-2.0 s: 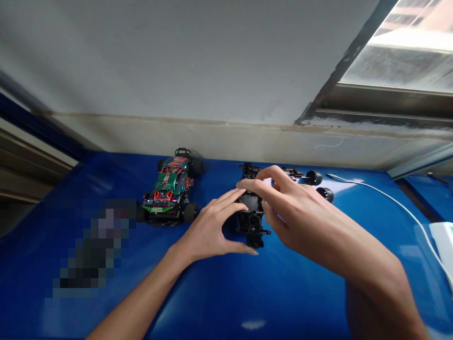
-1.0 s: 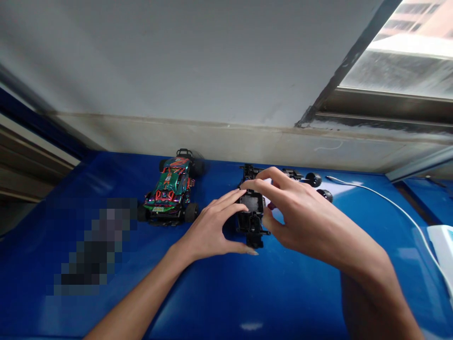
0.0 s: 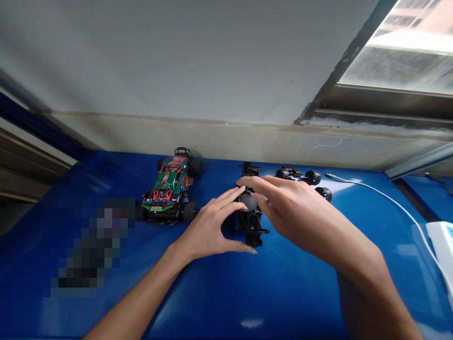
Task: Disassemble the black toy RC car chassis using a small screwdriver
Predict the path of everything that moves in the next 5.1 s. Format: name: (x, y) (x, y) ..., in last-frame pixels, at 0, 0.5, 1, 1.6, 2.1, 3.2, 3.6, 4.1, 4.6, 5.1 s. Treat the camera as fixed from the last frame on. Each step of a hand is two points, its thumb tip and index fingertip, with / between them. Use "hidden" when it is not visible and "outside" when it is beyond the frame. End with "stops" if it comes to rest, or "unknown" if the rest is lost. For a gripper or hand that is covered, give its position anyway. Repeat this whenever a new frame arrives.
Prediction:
small screwdriver with purple handle: hidden hidden hidden (270, 204) hidden (293, 193) (275, 194) (273, 190) stops
left hand: (254, 257)/(251, 211) (254, 257)/(250, 211) (254, 258)/(250, 211) (254, 257)/(251, 210) (254, 257)/(250, 210) (254, 260)/(250, 199) (241, 214)/(245, 197) (231, 203)/(235, 200) (231, 209)/(235, 209) (230, 208)/(236, 207)
right hand: (265, 199)/(238, 182) (271, 201)/(239, 180) (270, 203)/(238, 181) (265, 201)/(241, 185) (267, 199)/(243, 186) (295, 190)/(265, 166) (278, 191)/(250, 164) (276, 188)/(250, 162) stops

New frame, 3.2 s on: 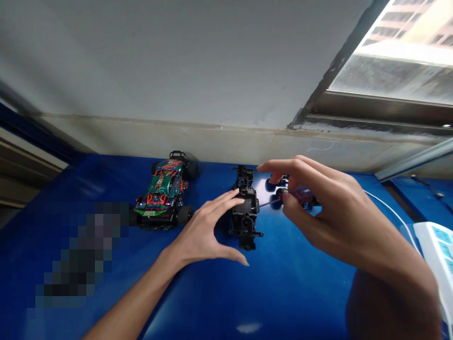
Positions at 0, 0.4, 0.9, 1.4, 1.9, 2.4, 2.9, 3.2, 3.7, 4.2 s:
small screwdriver with purple handle: (285, 197) (267, 199) (265, 194) (265, 193) (268, 193) (276, 196) (249, 197) hidden hidden hidden
left hand: (249, 264)/(245, 202) (236, 217)/(239, 201) (226, 206)/(230, 204) (226, 212)/(230, 212) (225, 212)/(231, 210) (220, 215)/(230, 202) (244, 236)/(244, 204) (255, 256)/(246, 202) stops
right hand: (287, 194)/(258, 171) (270, 195)/(242, 169) (269, 192)/(242, 167) (268, 191)/(240, 169) (269, 190)/(241, 168) (270, 194)/(241, 170) (254, 207)/(223, 184) (247, 213)/(216, 195) (244, 208)/(212, 180) (246, 211)/(211, 182)

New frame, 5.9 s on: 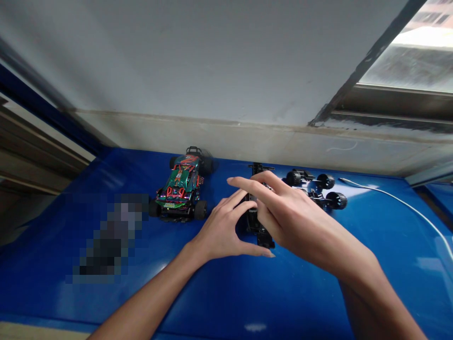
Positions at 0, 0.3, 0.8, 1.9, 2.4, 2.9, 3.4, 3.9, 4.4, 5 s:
small screwdriver with purple handle: hidden hidden hidden (269, 215) (267, 212) (265, 209) (265, 206) (265, 208) (264, 204) (268, 211)

